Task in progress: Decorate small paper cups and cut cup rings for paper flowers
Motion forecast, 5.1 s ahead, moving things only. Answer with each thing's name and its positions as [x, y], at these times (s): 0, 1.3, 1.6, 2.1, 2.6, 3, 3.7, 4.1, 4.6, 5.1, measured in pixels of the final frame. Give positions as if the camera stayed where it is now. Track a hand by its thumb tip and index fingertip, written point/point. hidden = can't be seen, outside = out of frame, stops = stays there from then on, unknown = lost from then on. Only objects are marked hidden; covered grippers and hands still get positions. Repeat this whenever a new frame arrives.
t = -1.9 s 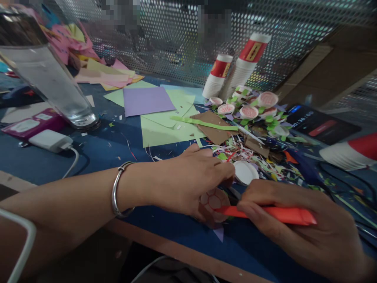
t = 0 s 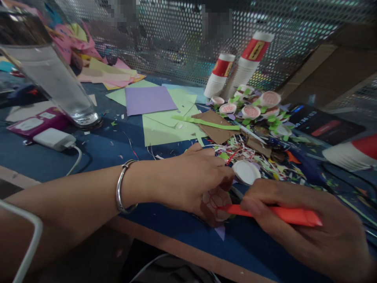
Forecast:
orange-red marker pen: [272, 214] [274, 213] [275, 211] [268, 204] [274, 212] [278, 213] [263, 213] [266, 204] [268, 205] [266, 215]
right hand: [245, 199]/[247, 218] [248, 198]/[248, 216] [249, 196]/[252, 216] [243, 192]/[243, 207] [249, 196]/[256, 218] [251, 196]/[252, 217] [239, 203]/[240, 217] [244, 191]/[244, 206] [248, 192]/[247, 208] [244, 202]/[244, 217]

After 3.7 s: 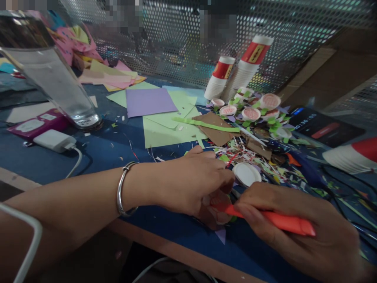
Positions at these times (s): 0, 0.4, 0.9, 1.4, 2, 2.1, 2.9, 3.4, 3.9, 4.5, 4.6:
orange-red marker pen: [265, 218] [268, 208] [270, 209] [268, 220] [271, 209] [272, 208] [272, 220] [275, 211] [281, 212] [276, 207] [278, 209]
left hand: [223, 229]/[221, 199] [226, 233]/[222, 194] [223, 232]/[222, 195] [226, 231]/[222, 198] [223, 232]/[223, 193] [223, 231]/[223, 193] [223, 229]/[223, 196] [223, 230]/[224, 196] [224, 231]/[224, 195] [226, 235]/[227, 191] [225, 231]/[227, 190]
right hand: [240, 206]/[242, 221] [246, 195]/[246, 210] [249, 195]/[249, 212] [246, 206]/[246, 221] [250, 195]/[252, 213] [250, 192]/[252, 212] [246, 205]/[248, 223] [251, 195]/[257, 217] [256, 195]/[260, 217] [254, 194]/[253, 207] [256, 195]/[256, 211]

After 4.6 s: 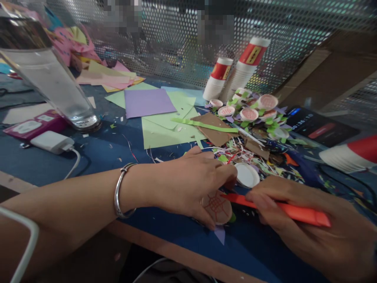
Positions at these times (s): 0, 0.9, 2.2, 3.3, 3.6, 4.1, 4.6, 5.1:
orange-red marker pen: [276, 209] [277, 211] [263, 210] [260, 209] [260, 215] [257, 212] [257, 219] [260, 218]
right hand: [254, 195]/[254, 211] [251, 198]/[252, 211] [240, 198]/[242, 209] [241, 199]/[241, 210] [238, 203]/[237, 215] [234, 200]/[234, 212] [235, 206]/[235, 219] [239, 206]/[238, 219]

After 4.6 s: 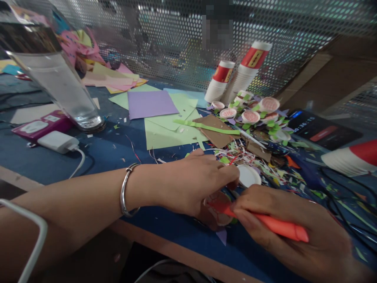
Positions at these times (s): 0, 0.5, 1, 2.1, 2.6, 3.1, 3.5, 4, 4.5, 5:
orange-red marker pen: [259, 220] [262, 219] [262, 214] [265, 226] [270, 228] [272, 229] [268, 227] [274, 228] [280, 227] [278, 227]
left hand: [225, 234]/[234, 193] [228, 228]/[232, 193] [225, 226]/[232, 192] [221, 229]/[232, 194] [220, 231]/[231, 193] [220, 232]/[232, 194] [219, 234]/[232, 194] [220, 233]/[231, 194] [221, 231]/[226, 201] [219, 233]/[229, 201]
right hand: [238, 207]/[237, 219] [242, 206]/[241, 219] [241, 203]/[239, 215] [242, 213]/[243, 228] [245, 215]/[247, 230] [244, 216]/[247, 232] [240, 214]/[244, 230] [248, 213]/[248, 229] [251, 209]/[252, 231] [251, 212]/[256, 236]

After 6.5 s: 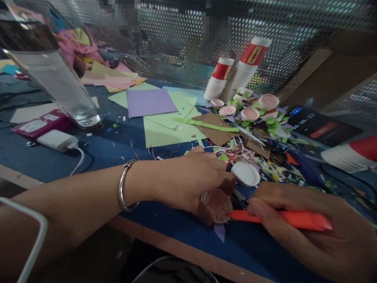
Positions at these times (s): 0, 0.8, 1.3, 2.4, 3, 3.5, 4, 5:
right hand: [251, 198]/[265, 229] [251, 196]/[261, 222] [251, 195]/[262, 223] [252, 197]/[259, 221] [252, 201]/[256, 225] [253, 198]/[260, 227] [257, 198]/[264, 224] [248, 203]/[260, 231]

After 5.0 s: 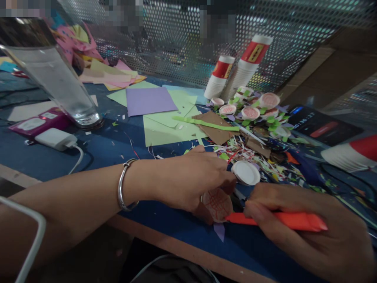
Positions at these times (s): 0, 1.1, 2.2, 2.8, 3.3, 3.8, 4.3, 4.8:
orange-red marker pen: [276, 220] [256, 210] [265, 219] [266, 220] [295, 213] [289, 184] [285, 163] [292, 164]
small paper cup flower with red pattern: [216, 204] [217, 204] [218, 205] [217, 205] [218, 205] [230, 180] [242, 163] [245, 180]
left hand: [215, 226]/[227, 196] [220, 218]/[232, 191] [221, 221]/[236, 189] [220, 219]/[237, 189] [216, 225]/[234, 188] [228, 196]/[242, 164] [238, 179]/[256, 145] [246, 184]/[246, 135]
right hand: [249, 202]/[260, 231] [232, 205]/[233, 213] [239, 210]/[242, 223] [238, 211]/[241, 224] [265, 197]/[262, 214] unknown

